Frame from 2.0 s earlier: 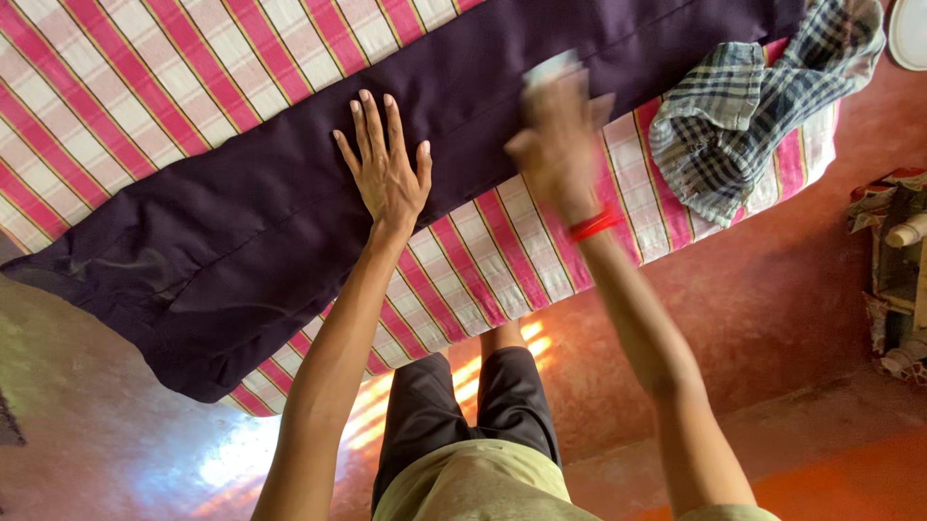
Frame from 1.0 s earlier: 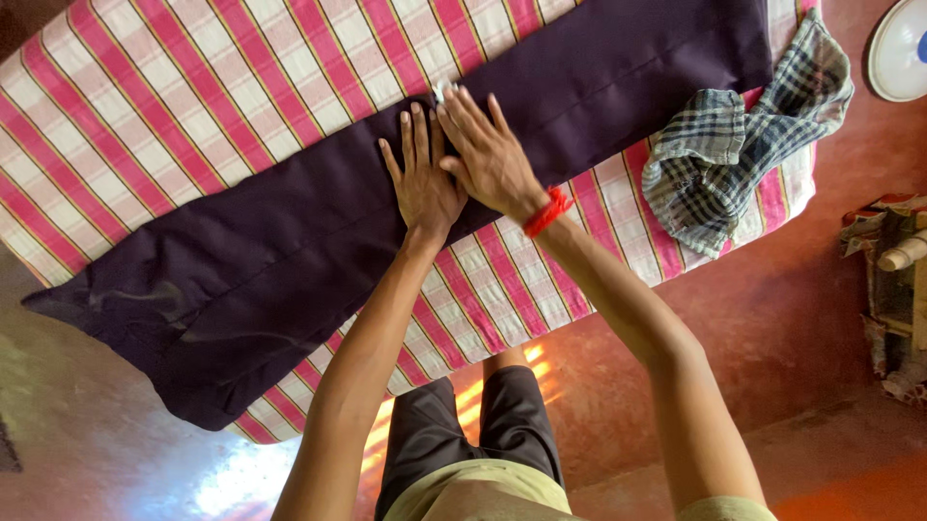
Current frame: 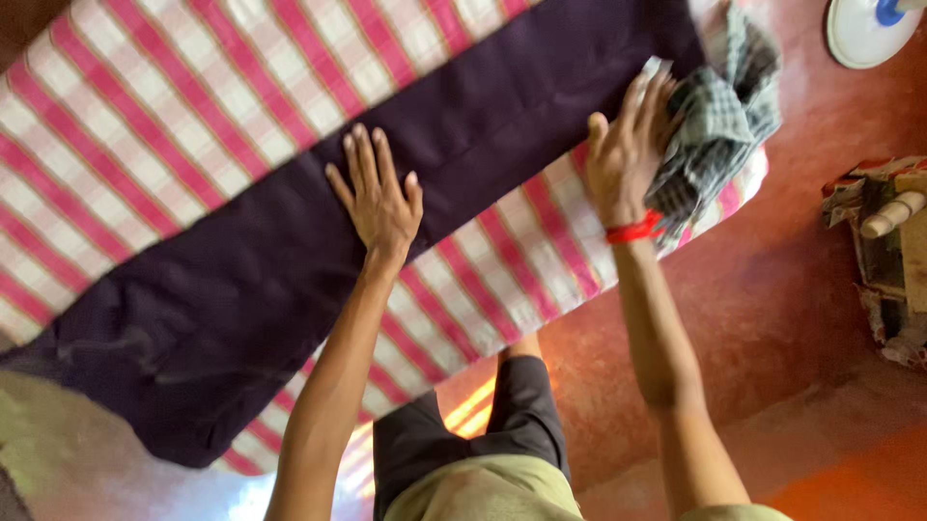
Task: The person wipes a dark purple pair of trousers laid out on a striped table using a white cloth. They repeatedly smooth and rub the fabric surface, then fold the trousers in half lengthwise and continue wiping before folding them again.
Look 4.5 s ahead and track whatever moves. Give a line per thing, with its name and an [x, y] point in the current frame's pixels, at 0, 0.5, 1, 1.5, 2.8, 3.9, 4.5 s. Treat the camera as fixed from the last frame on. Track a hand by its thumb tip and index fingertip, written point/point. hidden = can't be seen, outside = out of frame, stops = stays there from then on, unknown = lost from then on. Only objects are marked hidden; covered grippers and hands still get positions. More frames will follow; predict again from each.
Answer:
small white cloth: [653, 72] outside outside outside [320, 320] [293, 325] [468, 238]
left hand: [411, 169]/[375, 131] [475, 124]/[452, 82] [579, 67]/[560, 11] [608, 59]/[606, 3] [291, 363]/[253, 358] [265, 364]/[219, 360] [312, 345]/[287, 330]
right hand: [595, 114]/[642, 78] [559, 53]/outside [605, 11]/outside [620, 33]/outside [355, 325]/[316, 335] [299, 351]/[290, 337] [472, 247]/[471, 239]

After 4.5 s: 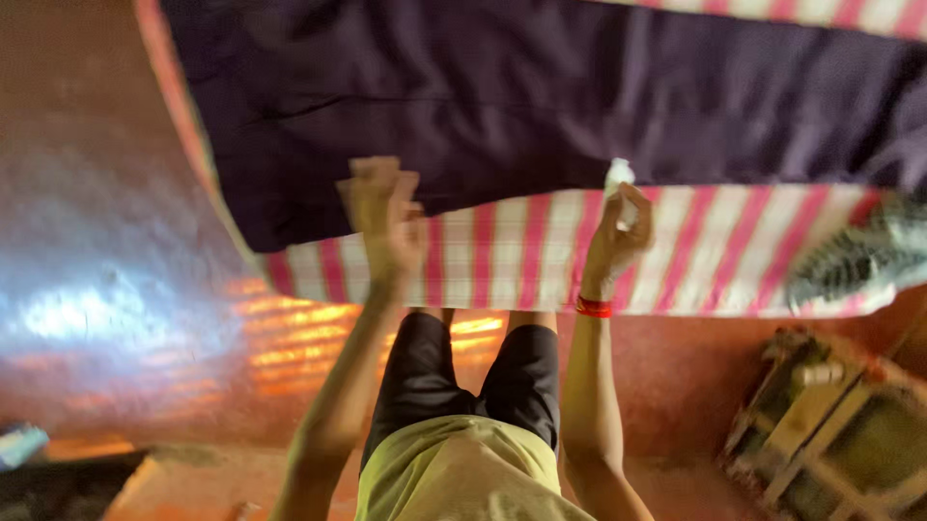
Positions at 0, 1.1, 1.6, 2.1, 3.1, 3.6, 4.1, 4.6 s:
dark purple trousers: [521, 101] [535, 102] [407, 107] [488, 123] stops
small white cloth: [620, 185] [523, 211] [546, 159] [431, 38] [619, 99] [620, 145] [624, 78] [683, 119]
left hand: [413, 197]/[412, 164] [531, 150]/[517, 124] outside [413, 131]/[384, 86] [394, 143]/[377, 99] [468, 148]/[458, 104] [550, 123]/[568, 78] [633, 138]/[649, 93]
right hand: [619, 196]/[622, 187] [522, 217]/[528, 209] [549, 160]/[553, 137] [420, 80]/[410, 37] [557, 126]/[596, 84] [583, 173]/[599, 137] [585, 122]/[599, 79] [640, 162]/[658, 122]

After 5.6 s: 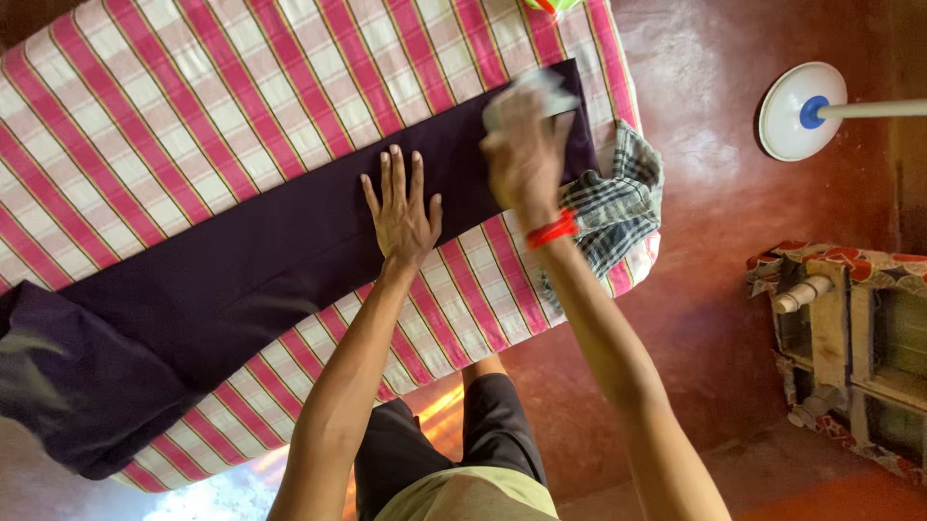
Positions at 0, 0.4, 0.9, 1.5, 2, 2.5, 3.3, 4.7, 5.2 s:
dark purple trousers: [290, 253] [290, 253] [290, 253] [290, 253] [305, 236] [268, 258] [292, 259] [330, 237] [313, 237]
small white cloth: [533, 98] [566, 154] [488, 134] [222, 243] [237, 324] [267, 324] [247, 336] [540, 125] [556, 79]
left hand: [438, 194]/[415, 153] [433, 194]/[410, 155] [405, 243]/[394, 212] [157, 392]/[115, 402] [74, 410]/[88, 408] [154, 399]/[141, 386] [96, 342]/[91, 346] [309, 273]/[302, 253] [108, 306]/[34, 271]
right hand: [496, 129]/[500, 90] [508, 178]/[535, 141] [436, 157]/[464, 117] [210, 292]/[196, 252] [253, 349]/[229, 346] [276, 312]/[275, 301] [218, 347]/[236, 318] [529, 123]/[520, 90] [533, 95]/[549, 72]

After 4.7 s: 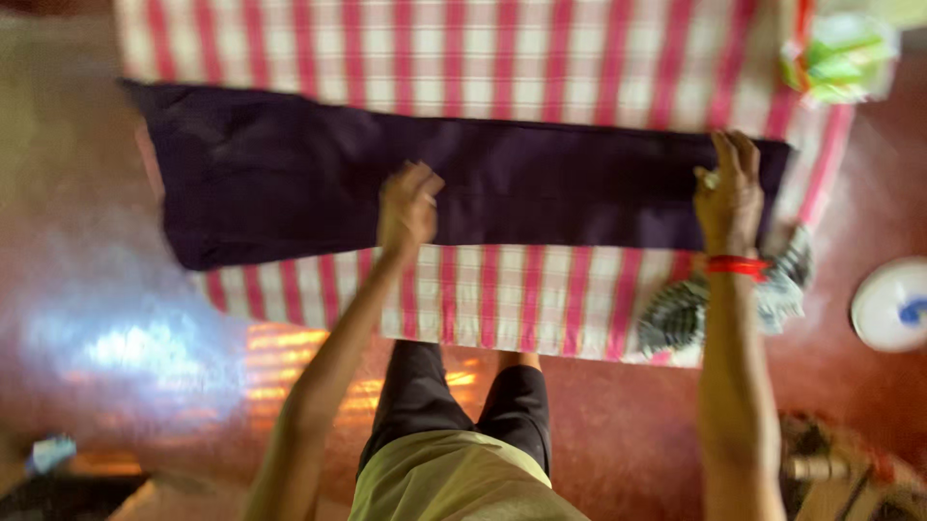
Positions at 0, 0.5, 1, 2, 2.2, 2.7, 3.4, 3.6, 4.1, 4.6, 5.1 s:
dark purple trousers: [442, 181] [425, 175] [430, 193] [445, 162] [442, 172] [445, 174] [440, 173] [410, 172] [429, 163] stops
small white cloth: [710, 179] [737, 149] [749, 190] [743, 235] [720, 226] [236, 250] [339, 242] [359, 241] [414, 236] [324, 197] [264, 142]
left hand: [428, 199]/[436, 178] [237, 134]/[200, 72] [192, 156]/[188, 121] [213, 232]/[194, 209] [159, 212]/[140, 210] [208, 213]/[218, 205] [218, 165]/[183, 150] [197, 154]/[148, 118] [277, 188]/[243, 159] [275, 201]/[242, 169] [266, 216]/[196, 181]
right hand: [698, 173]/[712, 140] [706, 152]/[733, 140] [727, 190]/[748, 181] [739, 233]/[737, 215] [716, 224]/[721, 200] [241, 270]/[217, 198] [297, 255]/[290, 246] [250, 280]/[240, 249] [406, 244]/[405, 220] [334, 199]/[328, 187] [271, 179]/[257, 158]

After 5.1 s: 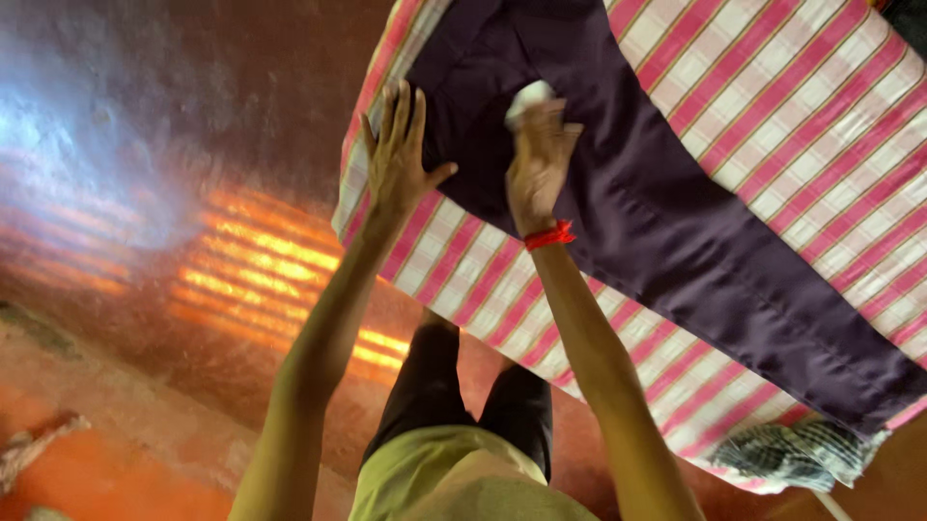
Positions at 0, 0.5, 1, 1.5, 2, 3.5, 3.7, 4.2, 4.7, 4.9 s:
small white cloth: [530, 101] [445, 94] [418, 125] [407, 136] outside [561, 17] [651, 70] [554, 135] [516, 195] [625, 231]
left hand: [455, 169]/[414, 91] [450, 187]/[395, 112] [415, 160]/[372, 119] [410, 165]/[376, 108] [489, 61]/[494, 5] [556, 90]/outside [556, 105]/[558, 8] [508, 124]/[532, 82] [510, 123]/[530, 83] [511, 123]/[545, 88]
right hand: [505, 143]/[508, 111] [437, 122]/[423, 105] [424, 138]/[417, 122] [424, 139]/[410, 129] outside [529, 49]/[579, 6] [609, 87]/[643, 77] [517, 161]/[571, 126] [488, 222]/[540, 181] [580, 229]/[643, 230]

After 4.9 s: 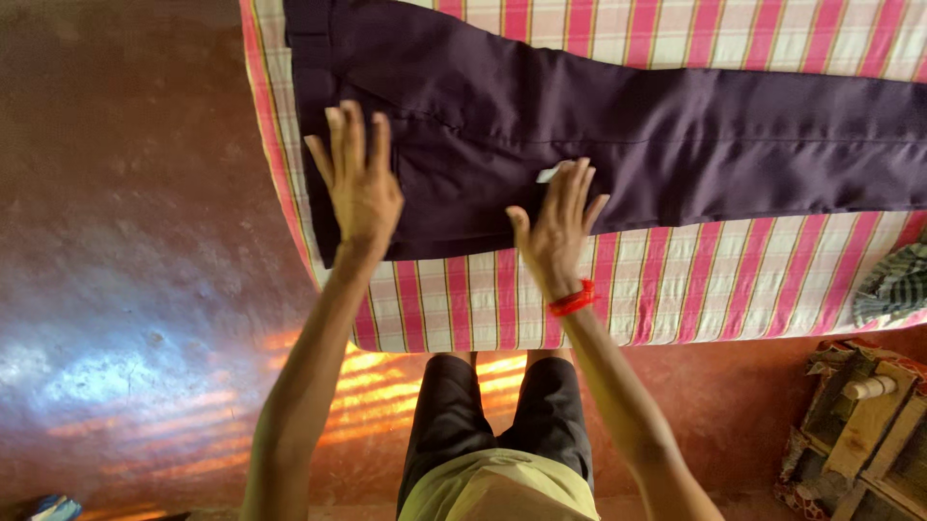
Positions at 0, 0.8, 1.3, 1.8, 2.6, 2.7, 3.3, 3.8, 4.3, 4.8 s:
small white cloth: [550, 174] [503, 122] [476, 79] [615, 57] [630, 154] [632, 165] [721, 95] [627, 89] [716, 68] [838, 126]
left hand: [377, 155]/[377, 108] [494, 126]/[483, 75] [517, 125]/[475, 63] [522, 129]/[473, 63] [590, 137]/[604, 90] [588, 144]/[599, 95] [615, 133]/[617, 86] [610, 137]/[601, 80] [608, 139]/[600, 83] [623, 137]/[622, 83]
right hand: [509, 200]/[567, 161] [496, 151]/[535, 106] [477, 110]/[506, 58] [572, 90]/[628, 51] [565, 195]/[601, 146] [609, 200]/[655, 156] [686, 128]/[734, 93] [614, 128]/[646, 75] [681, 102]/[737, 64] [785, 139]/[838, 118]

